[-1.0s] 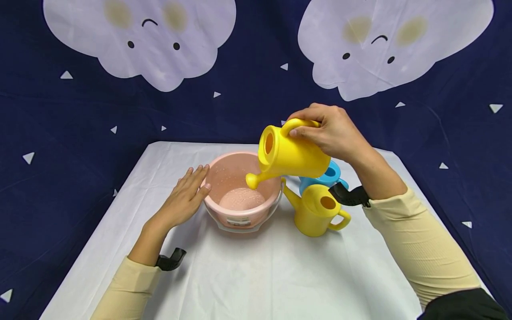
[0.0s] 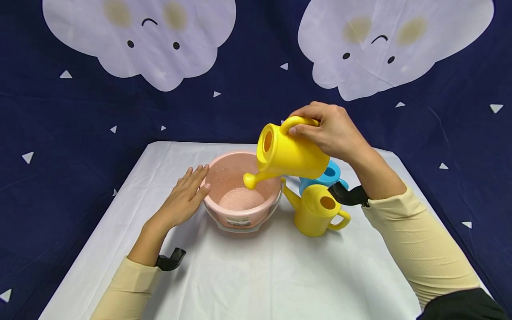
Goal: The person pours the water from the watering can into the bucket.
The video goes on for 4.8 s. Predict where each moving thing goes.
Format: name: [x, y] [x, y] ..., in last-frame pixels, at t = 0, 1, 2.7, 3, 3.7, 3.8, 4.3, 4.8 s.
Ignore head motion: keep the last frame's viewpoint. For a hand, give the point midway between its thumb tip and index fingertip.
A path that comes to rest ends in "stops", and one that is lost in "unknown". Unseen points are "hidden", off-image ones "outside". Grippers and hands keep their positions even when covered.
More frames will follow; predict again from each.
yellow watering can: [292, 153] [294, 148] [296, 148] [296, 147] [297, 149] [298, 149] [301, 152] [309, 156]
right hand: [289, 125] [298, 119] [316, 122] [317, 123] [324, 127] [326, 128] [333, 133] [344, 141]

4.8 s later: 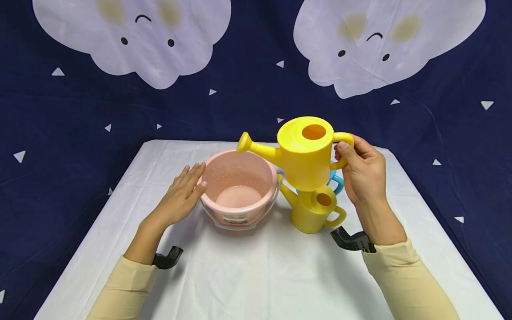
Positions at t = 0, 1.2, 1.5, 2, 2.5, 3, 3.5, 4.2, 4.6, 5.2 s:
yellow watering can: [305, 154] [322, 172] [324, 180] [328, 192] [330, 200] [330, 207] [333, 217] [335, 230] [331, 237] [328, 242]
right hand: [340, 139] [360, 166] [363, 176] [365, 191] [366, 201] [367, 208] [370, 218] [373, 234] [367, 240] [362, 245]

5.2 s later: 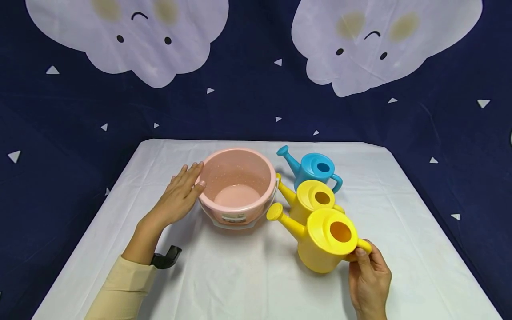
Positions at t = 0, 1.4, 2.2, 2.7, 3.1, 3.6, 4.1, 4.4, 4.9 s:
yellow watering can: [326, 241] [319, 245] [320, 245] [316, 244] stops
right hand: [360, 243] [349, 245] [352, 247] [347, 247] [349, 246] [356, 243] [360, 239] [359, 235] [357, 223]

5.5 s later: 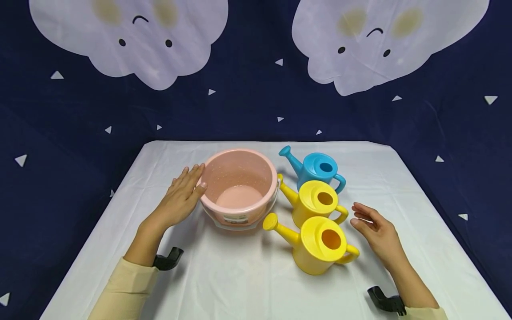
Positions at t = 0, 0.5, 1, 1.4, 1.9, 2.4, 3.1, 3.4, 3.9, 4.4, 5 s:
yellow watering can: [314, 204] [314, 204] [314, 204] [315, 205] [315, 204] [315, 205] [315, 205] [315, 204] [321, 201] [325, 200] [329, 196]
right hand: [353, 212] [348, 207] [342, 209] [337, 210] [336, 212] [336, 213] [336, 212] [337, 212] [343, 211] [350, 210] [355, 207]

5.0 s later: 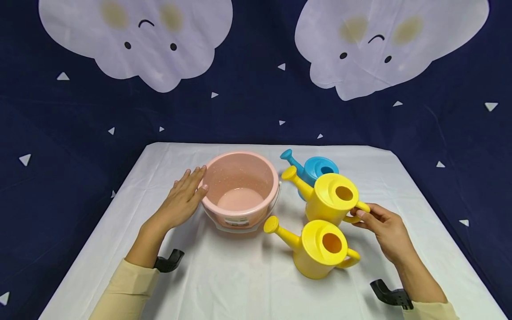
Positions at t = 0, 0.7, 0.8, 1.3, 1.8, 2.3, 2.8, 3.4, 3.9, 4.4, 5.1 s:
yellow watering can: [330, 199] [333, 195] [333, 195] [336, 190] [337, 186] [334, 181] [331, 177] [326, 174] [324, 170] [320, 168] [316, 165]
right hand: [356, 210] [360, 204] [360, 203] [366, 197] [367, 192] [365, 183] [362, 176] [356, 170] [353, 164] [348, 158] [343, 151]

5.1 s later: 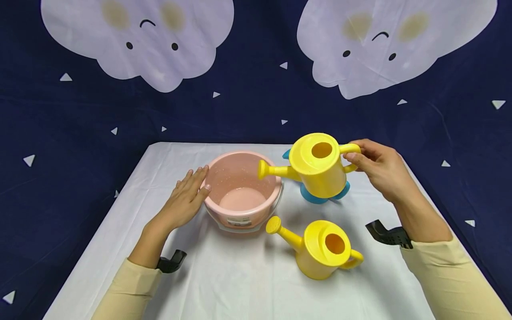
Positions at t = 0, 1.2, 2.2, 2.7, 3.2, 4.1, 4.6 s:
yellow watering can: [318, 165] [317, 159] [315, 159] [313, 157] [310, 155] stops
right hand: [346, 151] [339, 141] [331, 136] [328, 134] [325, 132] [324, 129] [323, 128]

